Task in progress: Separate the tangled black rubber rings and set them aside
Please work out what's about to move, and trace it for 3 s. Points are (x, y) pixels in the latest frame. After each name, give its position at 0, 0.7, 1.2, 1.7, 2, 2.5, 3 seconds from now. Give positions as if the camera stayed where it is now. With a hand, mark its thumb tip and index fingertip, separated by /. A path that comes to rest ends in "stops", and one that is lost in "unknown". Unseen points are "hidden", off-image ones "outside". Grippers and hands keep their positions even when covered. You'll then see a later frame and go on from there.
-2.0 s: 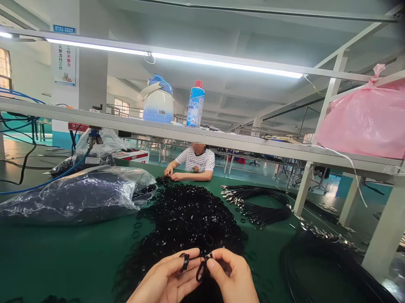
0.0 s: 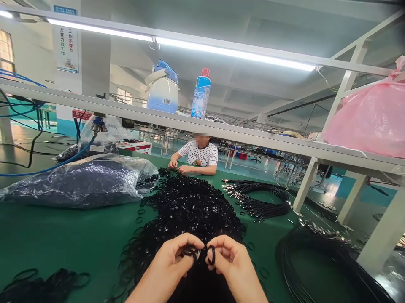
small bunch of black rubber rings: (190, 252) (196, 262) (189, 256) (191, 260) (191, 253) (191, 262) (195, 259)
left hand: (198, 256)/(205, 252) (196, 267)/(206, 271) (195, 259)/(199, 261) (192, 264)/(194, 265) (198, 251)/(194, 259) (203, 252)/(201, 267) (203, 256)/(201, 266)
right hand: (207, 250)/(207, 250) (210, 252)/(205, 254) (209, 252)/(205, 262) (214, 257)/(211, 265) (216, 249)/(213, 261) (200, 257)/(198, 257) (204, 255)/(198, 262)

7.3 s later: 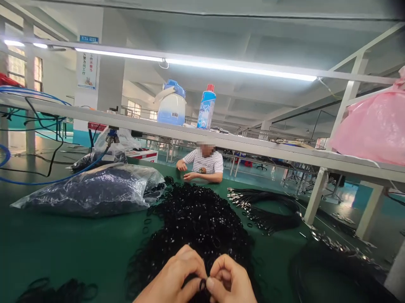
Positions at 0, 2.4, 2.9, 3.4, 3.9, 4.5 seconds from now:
small bunch of black rubber rings: (202, 284) (201, 277) (199, 283) (197, 283) (191, 277) (191, 272)
left hand: (200, 280)/(205, 289) (194, 276)/(197, 287) (195, 281)/(199, 294) (195, 279)/(198, 292) (196, 279)/(201, 288) (201, 273)/(203, 280)

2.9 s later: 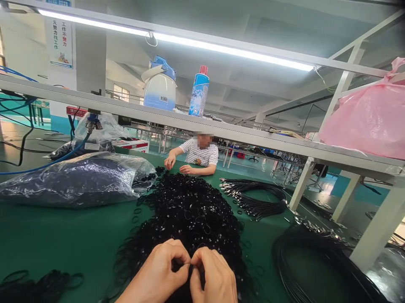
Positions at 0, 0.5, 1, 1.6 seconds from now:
small bunch of black rubber rings: (187, 267) (185, 267) (179, 262) (179, 258)
left hand: (182, 265)/(186, 277) (183, 264)/(185, 275) (184, 263)/(188, 271) (188, 257)/(191, 264)
right hand: (204, 268)/(195, 272) (202, 266)/(194, 271) (203, 265)/(203, 265) (203, 258)/(210, 255)

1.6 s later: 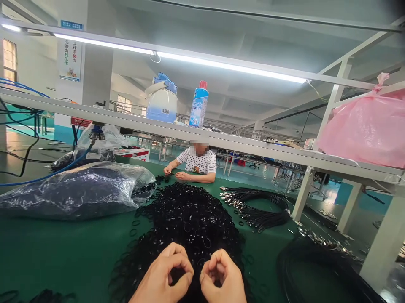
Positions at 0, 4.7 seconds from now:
left hand: (189, 274)/(191, 282) outside/(44, 286)

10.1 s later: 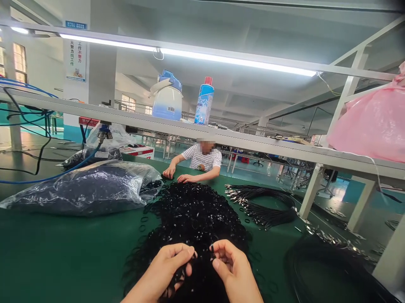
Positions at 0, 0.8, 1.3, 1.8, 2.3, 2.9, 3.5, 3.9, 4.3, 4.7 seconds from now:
tangled clump of black rubber rings: (180, 276) (182, 282) (185, 284) (188, 291) (180, 284) (184, 284) (182, 278) stops
left hand: (198, 246)/(196, 262) (200, 249)/(195, 268) (203, 247)/(199, 273) (208, 259)/(204, 261) (200, 250)/(197, 268) (200, 249)/(203, 266) (199, 256)/(200, 253) (202, 256)/(202, 258) (201, 247)/(196, 261) (204, 253)/(201, 254)
right hand: (217, 264)/(210, 253) (206, 261)/(205, 253) (209, 261)/(209, 256) (210, 261)/(210, 254) (223, 255)/(214, 251) (211, 260)/(207, 268) (219, 258)/(212, 252) (222, 261)/(208, 251) (207, 262)/(204, 257) (207, 264)/(206, 252)

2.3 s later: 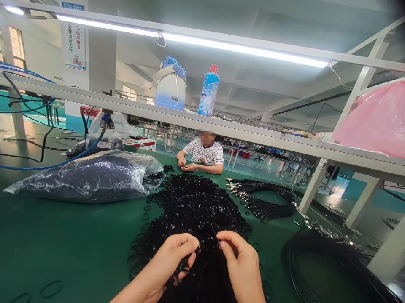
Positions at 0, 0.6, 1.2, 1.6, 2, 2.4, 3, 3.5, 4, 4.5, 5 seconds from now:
left hand: (202, 237)/(198, 254) (201, 237)/(204, 252) (200, 243)/(201, 240) (203, 243)/(203, 245) (203, 235)/(197, 248) (205, 240)/(202, 241) (207, 251)/(202, 250) (206, 240)/(197, 258) (205, 242)/(199, 259) (203, 240)/(196, 258) (206, 248)/(199, 258)
right hand: (223, 243)/(214, 239) (212, 247)/(207, 254) (219, 245)/(212, 240) (222, 248)/(209, 239) (208, 249)/(205, 244) (208, 251)/(207, 240) (209, 249)/(207, 240) (210, 246)/(209, 241) (208, 254)/(201, 253) (204, 254)/(202, 255) (203, 255)/(202, 261)

